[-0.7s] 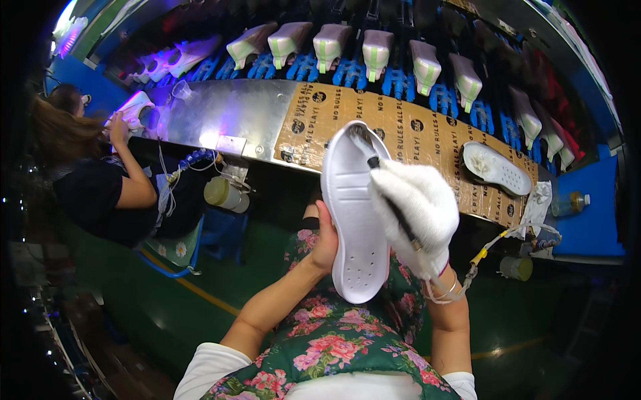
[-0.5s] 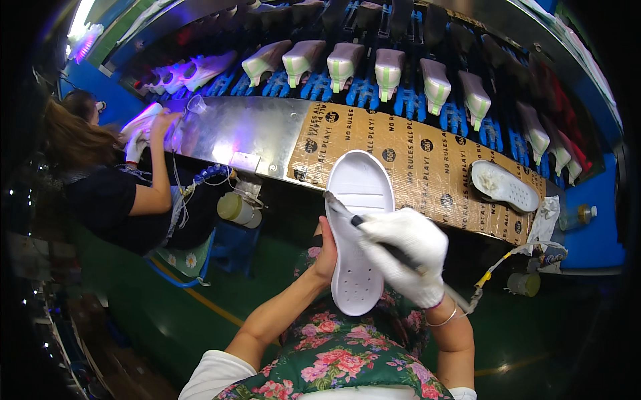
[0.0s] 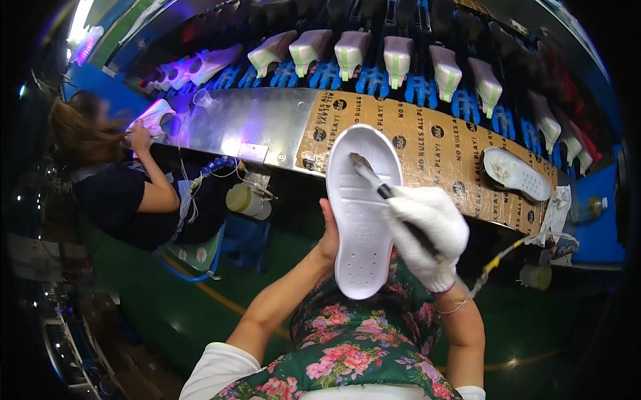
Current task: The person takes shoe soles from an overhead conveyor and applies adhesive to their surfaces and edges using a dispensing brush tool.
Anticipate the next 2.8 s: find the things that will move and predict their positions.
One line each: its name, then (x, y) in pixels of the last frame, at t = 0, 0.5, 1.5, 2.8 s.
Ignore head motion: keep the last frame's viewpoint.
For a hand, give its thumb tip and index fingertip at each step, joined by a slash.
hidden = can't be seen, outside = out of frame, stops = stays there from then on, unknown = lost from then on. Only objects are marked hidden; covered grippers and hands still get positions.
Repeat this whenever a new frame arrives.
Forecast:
white shoe sole with pink trim: (363, 212) (340, 181) (329, 162) (391, 197)
adhesive dispensing brush with hose: (388, 194) (345, 238) (352, 247) (355, 245)
left hand: (307, 187)/(376, 178) (284, 173)/(372, 169) (273, 148)/(354, 136) (417, 165)/(404, 179)
right hand: (381, 225)/(378, 207) (361, 255)/(358, 242) (364, 255)/(364, 245) (371, 261)/(361, 250)

